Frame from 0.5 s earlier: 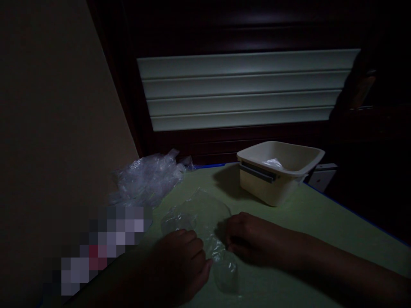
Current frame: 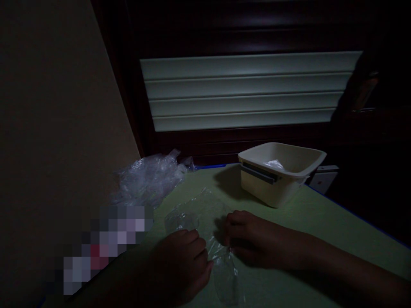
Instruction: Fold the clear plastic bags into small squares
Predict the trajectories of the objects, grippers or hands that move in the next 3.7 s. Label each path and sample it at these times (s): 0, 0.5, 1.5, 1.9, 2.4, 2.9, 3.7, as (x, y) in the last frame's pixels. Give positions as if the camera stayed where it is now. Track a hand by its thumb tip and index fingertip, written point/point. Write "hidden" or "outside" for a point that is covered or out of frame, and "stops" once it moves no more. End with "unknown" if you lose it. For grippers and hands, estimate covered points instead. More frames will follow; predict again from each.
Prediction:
clear plastic bag: (209, 237) (208, 233) (207, 225) (210, 228) (211, 228) (212, 228) (210, 225)
left hand: (211, 263)/(204, 268) (220, 282)/(208, 262) (203, 247)/(200, 262) (206, 249)/(201, 265) (205, 246)/(204, 254) (196, 233)/(209, 217) (194, 239)/(202, 247)
right hand: (237, 249)/(227, 251) (226, 248)/(227, 254) (231, 245)/(231, 251) (247, 254)/(243, 253) (242, 243)/(246, 247) (230, 241)/(231, 241) (230, 248)/(224, 253)

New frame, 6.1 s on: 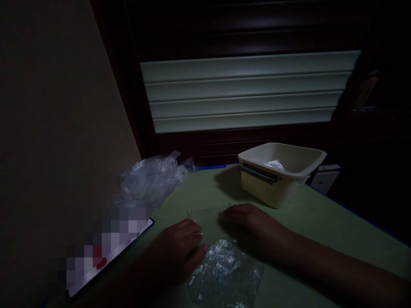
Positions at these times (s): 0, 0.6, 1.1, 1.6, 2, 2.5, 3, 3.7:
left hand: (205, 245)/(207, 250) (204, 243)/(202, 253) (190, 227)/(190, 211) (188, 224)/(188, 208) (186, 220)/(188, 221) (191, 222)/(191, 219) unknown
right hand: (234, 227)/(221, 226) (233, 211)/(232, 211) (234, 208)/(234, 211) (234, 202)/(232, 203) (229, 206)/(226, 198) (229, 207)/(232, 208) (227, 207)/(229, 208) (231, 212)/(232, 215)

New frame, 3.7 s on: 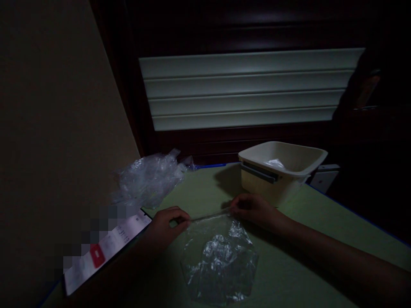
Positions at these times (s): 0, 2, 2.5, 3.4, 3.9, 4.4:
left hand: (188, 222)/(190, 224) (181, 231)/(190, 238) (180, 233)/(187, 240) (183, 233)/(191, 237) (193, 231)/(195, 224) (190, 230)/(192, 234)

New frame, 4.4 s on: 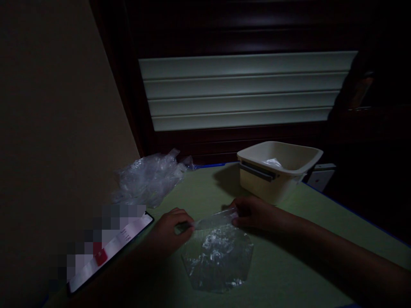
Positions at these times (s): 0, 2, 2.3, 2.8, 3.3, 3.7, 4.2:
clear plastic bag: (217, 252) (224, 245) (221, 244) (224, 243) (226, 244) (225, 245) (218, 238)
left hand: (190, 228)/(193, 232) (183, 254)/(201, 248) (185, 254)/(203, 247) (183, 252)/(200, 246) (183, 253)/(200, 248) (196, 240)/(203, 224) (197, 236)/(200, 238)
right hand: (233, 223)/(232, 218) (235, 225)/(219, 220) (219, 268)/(201, 232) (238, 275)/(222, 225) (245, 219)/(246, 224) (236, 215)/(237, 220) (233, 224)/(228, 209)

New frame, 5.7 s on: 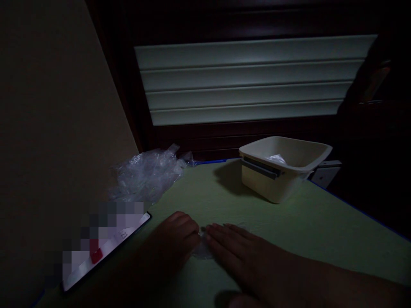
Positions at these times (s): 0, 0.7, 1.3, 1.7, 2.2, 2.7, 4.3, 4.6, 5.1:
clear plastic bag: (215, 240) (214, 239) (215, 224) (215, 220) (221, 216) (218, 219) (218, 220) (212, 218) (209, 217)
left hand: (193, 241)/(196, 249) (191, 258)/(190, 266) (197, 261)/(197, 257) (199, 273)/(205, 259) (201, 269)/(213, 252) (202, 270)/(207, 255) (202, 273)/(205, 258) (205, 271)/(206, 256) (207, 275)/(210, 261)
right hand: outside/(205, 241) (229, 292)/(212, 232) (240, 215)/(229, 202) (242, 209)/(228, 193) (211, 274)/(202, 227) (214, 260)/(210, 220) (227, 227)/(233, 202) (226, 224)/(219, 218) (222, 234)/(215, 235)

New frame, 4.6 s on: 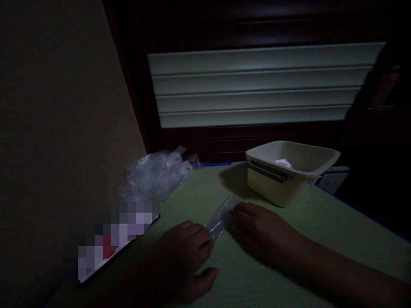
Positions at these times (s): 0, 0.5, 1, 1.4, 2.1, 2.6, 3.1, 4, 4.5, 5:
clear plastic bag: (220, 219) (216, 218) (214, 221) (215, 225) (214, 221) (213, 218) (215, 217) (211, 221) stops
left hand: (213, 271)/(213, 256) (215, 274)/(218, 261) (203, 244)/(215, 235) (206, 248)/(219, 239) (208, 236)/(212, 237) (205, 234)/(211, 238) (208, 227)/(207, 237) (205, 233)/(210, 230) (210, 233)/(216, 235) (208, 235)/(215, 235)
right hand: (233, 225)/(225, 219) (229, 235)/(222, 236) (231, 234)/(222, 237) (227, 238)/(221, 242) (229, 232)/(224, 238) (227, 247)/(219, 236) (222, 229)/(223, 237) (221, 234)/(218, 232) (221, 235)/(219, 237) (224, 233)/(218, 234)

